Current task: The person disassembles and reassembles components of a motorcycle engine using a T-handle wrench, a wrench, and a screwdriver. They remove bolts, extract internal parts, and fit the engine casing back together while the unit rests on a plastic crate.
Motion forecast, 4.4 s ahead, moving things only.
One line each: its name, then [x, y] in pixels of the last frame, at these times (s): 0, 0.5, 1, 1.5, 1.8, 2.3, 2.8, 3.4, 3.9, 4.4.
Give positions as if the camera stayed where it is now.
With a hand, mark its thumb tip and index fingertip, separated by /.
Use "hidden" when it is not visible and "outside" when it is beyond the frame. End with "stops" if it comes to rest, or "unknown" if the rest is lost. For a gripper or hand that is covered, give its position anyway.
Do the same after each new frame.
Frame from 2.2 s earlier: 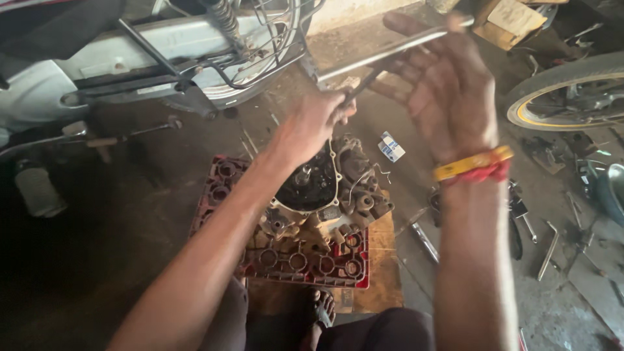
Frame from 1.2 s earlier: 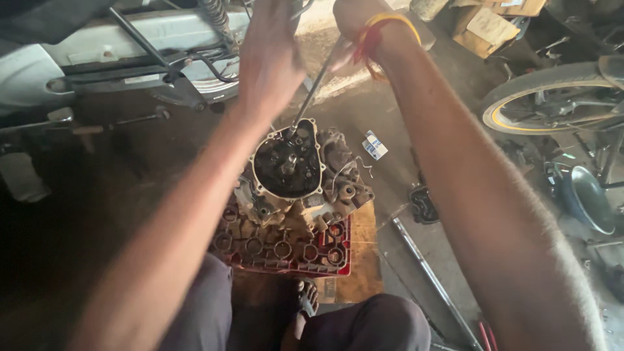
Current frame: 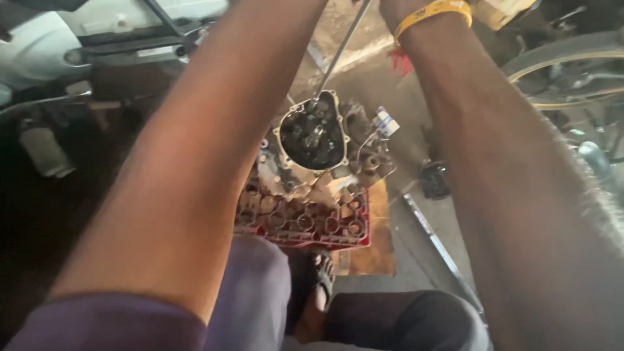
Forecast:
metal T-handle socket wrench: [349, 35] [348, 49] [339, 39] [336, 49] [330, 51] [330, 42] [342, 45] [335, 47] [339, 56] [329, 55]
left hand: [343, 52]/[348, 21] [300, 11]/outside [330, 70]/[330, 52] [339, 71]/[326, 66] [327, 74]/[324, 56] [338, 71]/[333, 43] [330, 71]/[333, 53] [324, 88]/[331, 54] [329, 79]/[331, 58] [327, 71]/[325, 58]
right hand: [393, 34]/[396, 32] [365, 39]/outside outside/[342, 10] outside/[322, 6] [325, 33]/[328, 14] [338, 34]/[345, 22] [348, 23]/[349, 8] [367, 6]/[362, 2] [344, 23]/[339, 24] [345, 28]/[347, 14]

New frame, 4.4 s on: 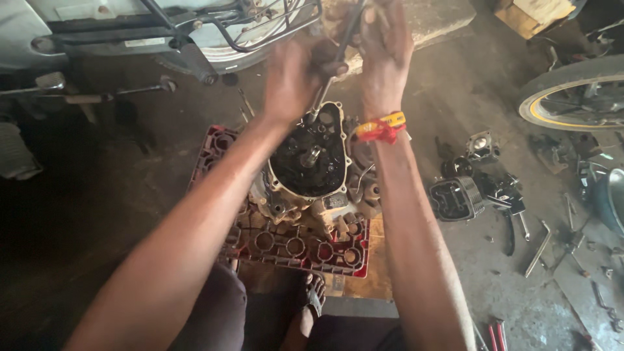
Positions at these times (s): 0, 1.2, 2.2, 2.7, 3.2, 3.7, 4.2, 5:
metal T-handle socket wrench: [341, 51] [354, 46] [387, 30] [410, 91] [388, 100] [390, 104] [386, 118] [345, 100]
left hand: [338, 69]/[336, 52] [350, 71]/[353, 32] [348, 76]/[359, 59] [369, 134]/[372, 129] [365, 140]/[367, 131] [360, 138]/[364, 129] [427, 104]/[440, 51] [370, 55]/[360, 8]
right hand: [364, 17]/outside [385, 14]/outside [513, 7]/outside [463, 50]/[463, 23] [438, 61]/[440, 39] [447, 68]/[442, 59] [434, 102]/[416, 106] [366, 57]/[368, 43]

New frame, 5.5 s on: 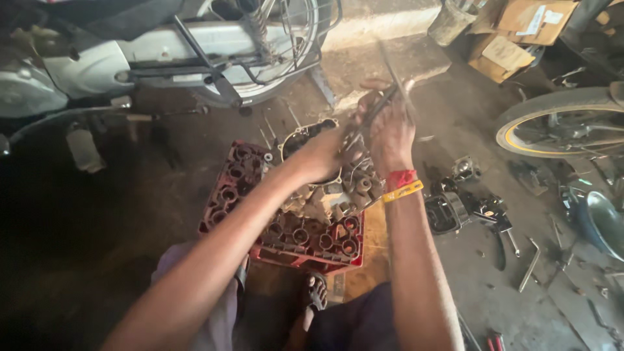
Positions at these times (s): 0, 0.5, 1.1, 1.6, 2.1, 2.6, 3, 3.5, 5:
metal T-handle socket wrench: [369, 119] [369, 119] [362, 116] [361, 115] [360, 118] [367, 114] [364, 111] [381, 120] [459, 151]
left hand: [354, 149]/[357, 128] [356, 143]/[365, 126] [353, 142]/[358, 125] [351, 144]/[346, 133] [353, 152]/[349, 140] [323, 164]/[330, 159] [313, 171]/[319, 167] [316, 169]/[326, 166] [312, 177]/[327, 170]
right hand: [407, 81]/[372, 79] [373, 108]/[379, 93] [376, 106]/[375, 92] [364, 105]/[368, 94] [361, 107]/[361, 97] [378, 104]/[371, 96] [364, 110]/[378, 97] [381, 104]/[387, 94] [516, 132]/[507, 115]

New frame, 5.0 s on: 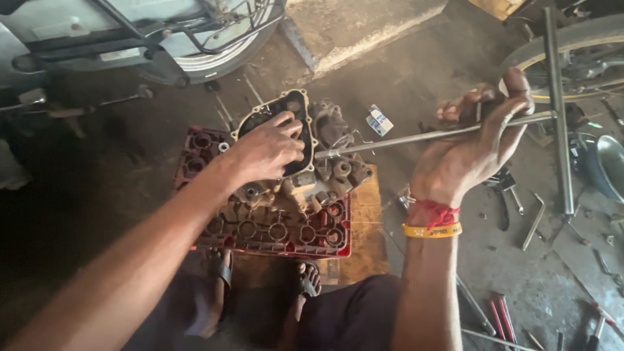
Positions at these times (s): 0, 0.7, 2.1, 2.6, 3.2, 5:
metal T-handle socket wrench: [449, 133] [451, 136] [374, 190] [421, 154] [275, 72] [264, 59]
left hand: [280, 170]/[297, 159] [274, 167]/[287, 163] [281, 97]/[285, 92] [312, 139]/[318, 133] [268, 122]/[260, 134] unknown
right hand: [524, 104]/[512, 79] [519, 104]/[509, 80] [392, 120]/[378, 117] [501, 84]/[441, 76] [276, 1]/outside [280, 9]/[292, 3]

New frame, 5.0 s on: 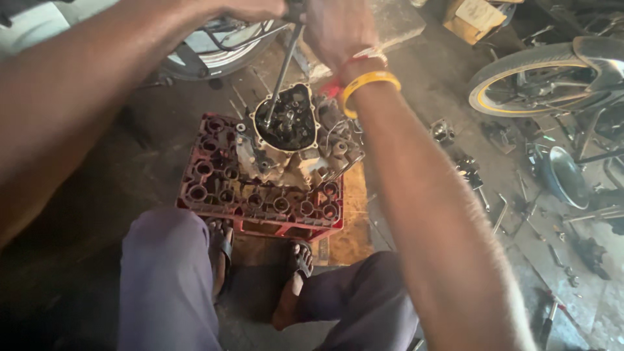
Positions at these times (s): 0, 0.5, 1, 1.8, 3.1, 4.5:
metal T-handle socket wrench: [289, 59] [274, 72] [267, 62] [280, 64] [281, 56] [277, 51]
right hand: [306, 19]/[315, 14] [274, 51]/[258, 2] [281, 4]/outside [288, 49]/[289, 34] [294, 39]/[285, 15] [285, 26]/[277, 12]

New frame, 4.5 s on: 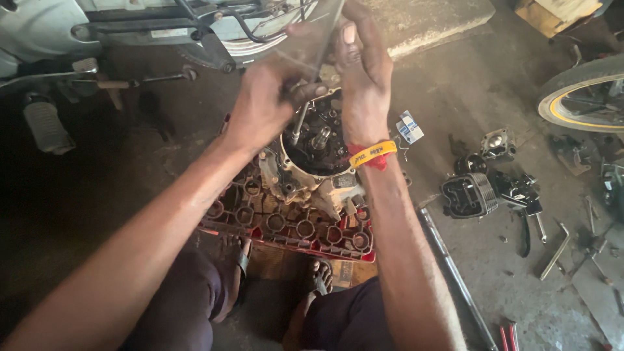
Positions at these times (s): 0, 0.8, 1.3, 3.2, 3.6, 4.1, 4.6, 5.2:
metal T-handle socket wrench: [324, 53] [333, 67] [347, 70] [368, 49] [363, 45] [368, 52] [343, 45] [387, 72]
left hand: [324, 94]/[319, 80] [290, 144]/[289, 134] [291, 137]/[291, 130] [375, 2]/outside [372, 2]/outside outside outside [297, 126]/[291, 101]
right hand: [342, 26]/[332, 4] [338, 38]/[335, 14] [361, 29]/outside [448, 85]/[459, 65] [417, 15]/[421, 9] [419, 2]/outside outside outside

